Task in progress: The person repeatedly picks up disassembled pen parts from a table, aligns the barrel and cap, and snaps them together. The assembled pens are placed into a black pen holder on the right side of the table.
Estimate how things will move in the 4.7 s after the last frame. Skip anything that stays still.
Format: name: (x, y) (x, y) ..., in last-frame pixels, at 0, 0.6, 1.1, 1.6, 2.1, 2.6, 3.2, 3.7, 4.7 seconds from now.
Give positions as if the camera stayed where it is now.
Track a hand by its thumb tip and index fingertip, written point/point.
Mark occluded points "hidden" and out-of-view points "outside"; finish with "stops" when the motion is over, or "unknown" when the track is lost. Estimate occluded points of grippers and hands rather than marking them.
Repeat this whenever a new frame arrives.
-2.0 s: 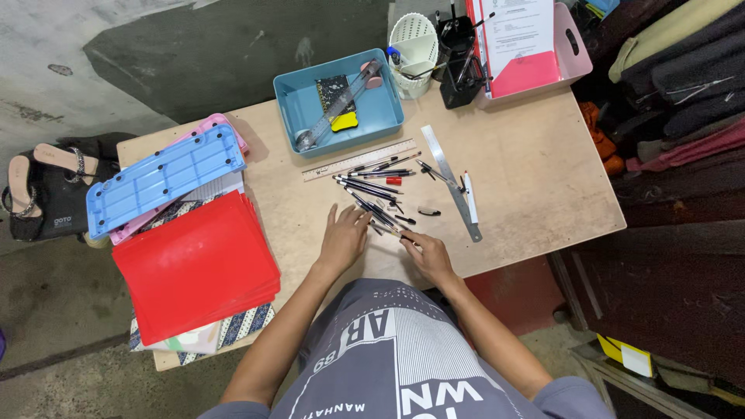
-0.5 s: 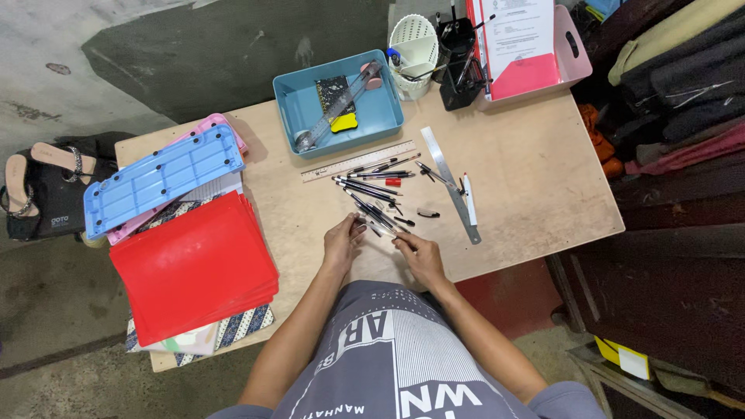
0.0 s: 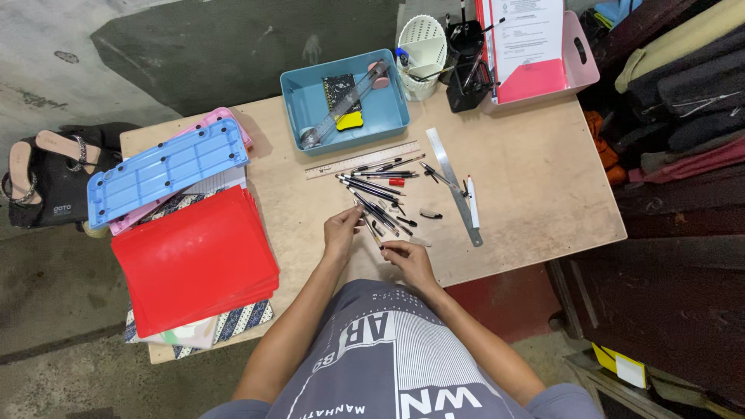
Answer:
black pen: (372, 232) (377, 234) (386, 237) (379, 237) (380, 245) (382, 248) (370, 245) (370, 248) (378, 238)
left hand: (361, 209)/(365, 210) (372, 226)/(376, 227) (383, 231)/(387, 234) (381, 233)/(381, 230) (368, 247)/(370, 240) (369, 251)/(370, 244) (360, 250)/(362, 243) (360, 254)/(360, 246) (369, 244)/(370, 239)
right hand: (384, 254)/(383, 247) (396, 247)/(394, 237) (382, 211)/(381, 207) (383, 215)/(382, 210) (390, 250)/(387, 244) (391, 253)/(388, 247) (430, 255)/(432, 245) (427, 249)/(432, 238) (430, 247)/(434, 239)

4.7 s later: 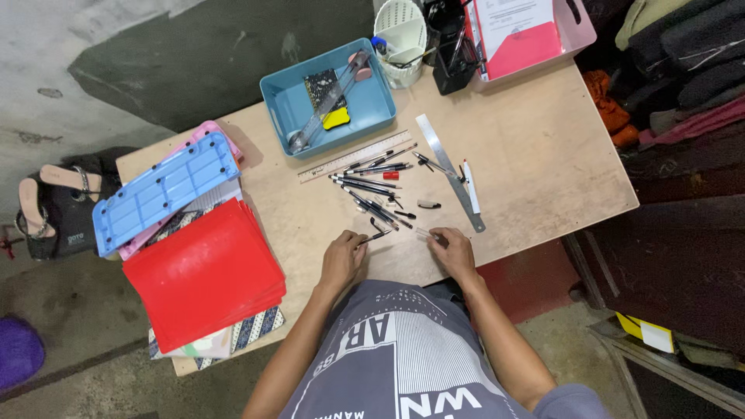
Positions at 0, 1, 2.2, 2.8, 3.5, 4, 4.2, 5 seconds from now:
black pen: (372, 237) (481, 205) (523, 202) (493, 220) (443, 238) (399, 239) (393, 236) (354, 241)
clear plastic pen piece: (424, 233) (514, 176) (538, 174) (513, 218) hidden hidden hidden hidden
left hand: (365, 244)/(365, 239) (477, 207)/(488, 212) (522, 197)/(535, 203) (480, 224)/(483, 220) (432, 249)/(433, 238) (381, 251)/(388, 236) (373, 252)/(381, 235) (344, 253)/(342, 244)
right hand: (429, 240)/(432, 231) (520, 176)/(516, 165) (544, 175)/(540, 165) (516, 221)/(511, 215) (467, 240)/(461, 228) (419, 240)/(415, 232) (413, 237)/(407, 232) (415, 235)/(412, 211)

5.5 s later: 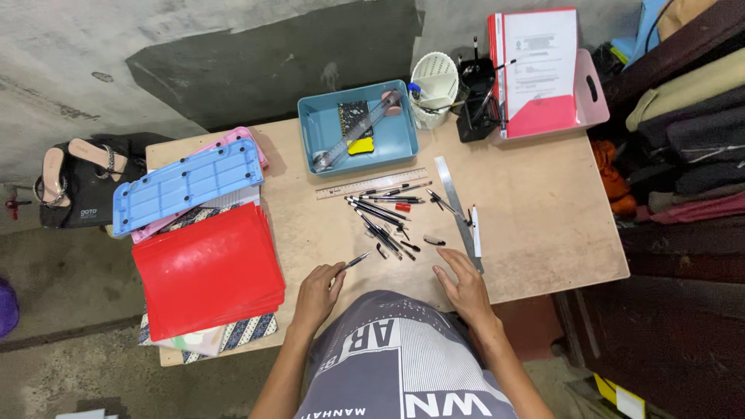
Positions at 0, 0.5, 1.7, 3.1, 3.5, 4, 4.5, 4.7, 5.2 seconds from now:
black pen: (353, 262) (366, 258) (343, 264) (403, 233) (409, 239) (411, 241) (419, 241) (420, 238) (401, 227)
pen cap with black clip: (410, 246) (410, 246) (408, 238) (420, 247) (422, 246) (444, 228) (433, 229) (432, 229) (415, 223)
left hand: (343, 274)/(342, 264) (358, 266)/(358, 259) (341, 270)/(342, 261) (405, 244)/(405, 251) (413, 250)/(414, 257) (411, 252)/(417, 257) (419, 253)/(426, 258) (418, 250)/(426, 255) (384, 237)/(389, 226)
right hand: (436, 269)/(440, 250) (440, 273)/(443, 257) (415, 246)/(415, 240) (430, 249)/(429, 240) (430, 238)/(429, 232) (450, 225)/(447, 220) (437, 222)/(434, 215) (435, 222)/(432, 215) (423, 227)/(420, 219)

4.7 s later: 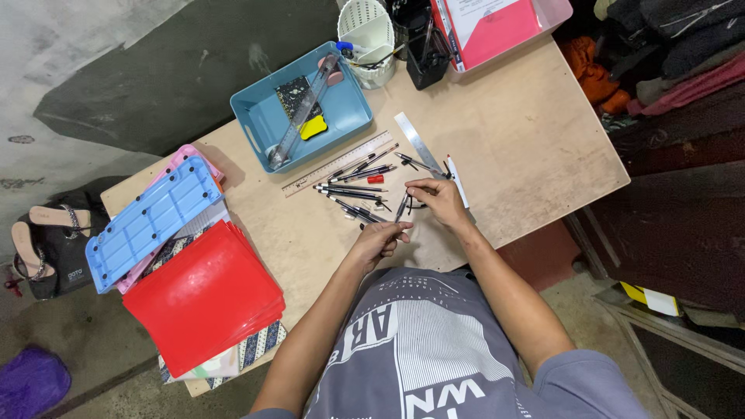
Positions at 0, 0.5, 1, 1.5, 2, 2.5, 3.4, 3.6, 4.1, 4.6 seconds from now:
black pen: (400, 212) (376, 207) (377, 224) (384, 224) (386, 228) (390, 221) (383, 224) (399, 211) (401, 136) (422, 48)
pen cap with black clip: (410, 200) (390, 199) (392, 222) (398, 223) (403, 225) hidden hidden hidden hidden hidden
left hand: (402, 225)/(411, 227) (361, 224)/(363, 210) (353, 240)/(363, 221) (359, 239)/(370, 221) (368, 240)/(376, 224) (364, 231)/(354, 212) (362, 207)/(366, 203) (374, 196)/(377, 192) (404, 137)/(398, 126) (428, 60)/(418, 43)
right hand: (411, 192)/(407, 185) (400, 200)/(395, 194) (403, 227)/(397, 219) (400, 231)/(397, 210) (400, 232)/(397, 223) (414, 226)/(413, 217) (399, 245)/(402, 237) (412, 228)/(416, 216) (463, 178)/(471, 148) (473, 147)/(476, 115)

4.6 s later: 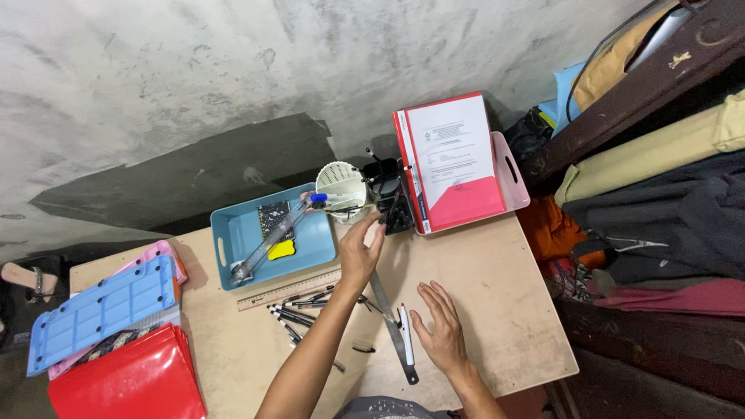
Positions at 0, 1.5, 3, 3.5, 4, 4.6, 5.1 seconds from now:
black pen: hidden (326, 370) (326, 370) (326, 370) (329, 359) (323, 351) (322, 357)
left hand: (383, 227)/(376, 211) (307, 384)/(299, 364) (302, 388)/(300, 371) (300, 383)/(299, 367) (286, 386)/(286, 372) (282, 380)/(282, 365) (294, 352)/(297, 341)
right hand: (414, 314)/(420, 287) (385, 381)/(387, 359) (370, 400)/(373, 382) (358, 391)/(360, 376) (342, 377)/(345, 360) (339, 364)/(340, 358) (338, 371)/(340, 363)

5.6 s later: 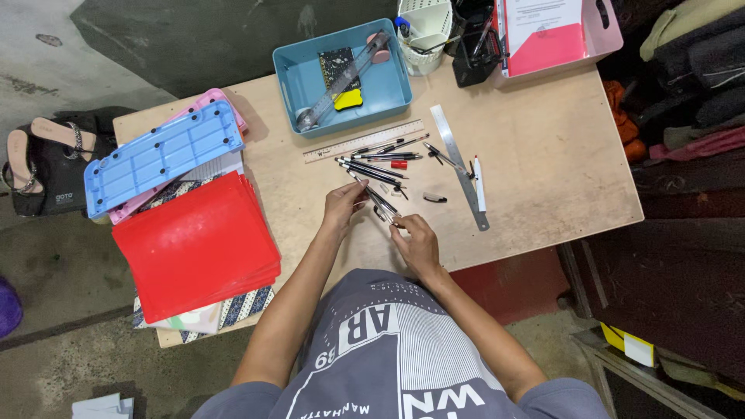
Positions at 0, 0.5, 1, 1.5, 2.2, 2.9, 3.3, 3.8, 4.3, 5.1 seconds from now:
black pen: (380, 203) (373, 206) (376, 205) (383, 212) (371, 223) (362, 235) (337, 235) (332, 236) (344, 229) (447, 219)
clear pen cap with black clip: (399, 192) (399, 192) (399, 192) (399, 192) (399, 192) (399, 192) (391, 190) hidden hidden (467, 196)
left hand: (363, 183)/(368, 186) (368, 185)/(373, 189) (375, 203)/(379, 206) (382, 212)/(388, 213) (360, 232)/(363, 225) (345, 246)/(348, 236) (327, 252)/(329, 242) (325, 252)/(326, 241) (336, 243)/(337, 234) (433, 227)/(442, 229)
right hand: (392, 228)/(395, 220) (384, 234)/(383, 226) (395, 222)/(395, 214) (382, 188)/(381, 185) (386, 224)/(383, 219) (378, 237)/(378, 222) (389, 197)/(390, 189) (379, 191)/(381, 188) (384, 190)/(386, 184) (483, 201)/(479, 192)

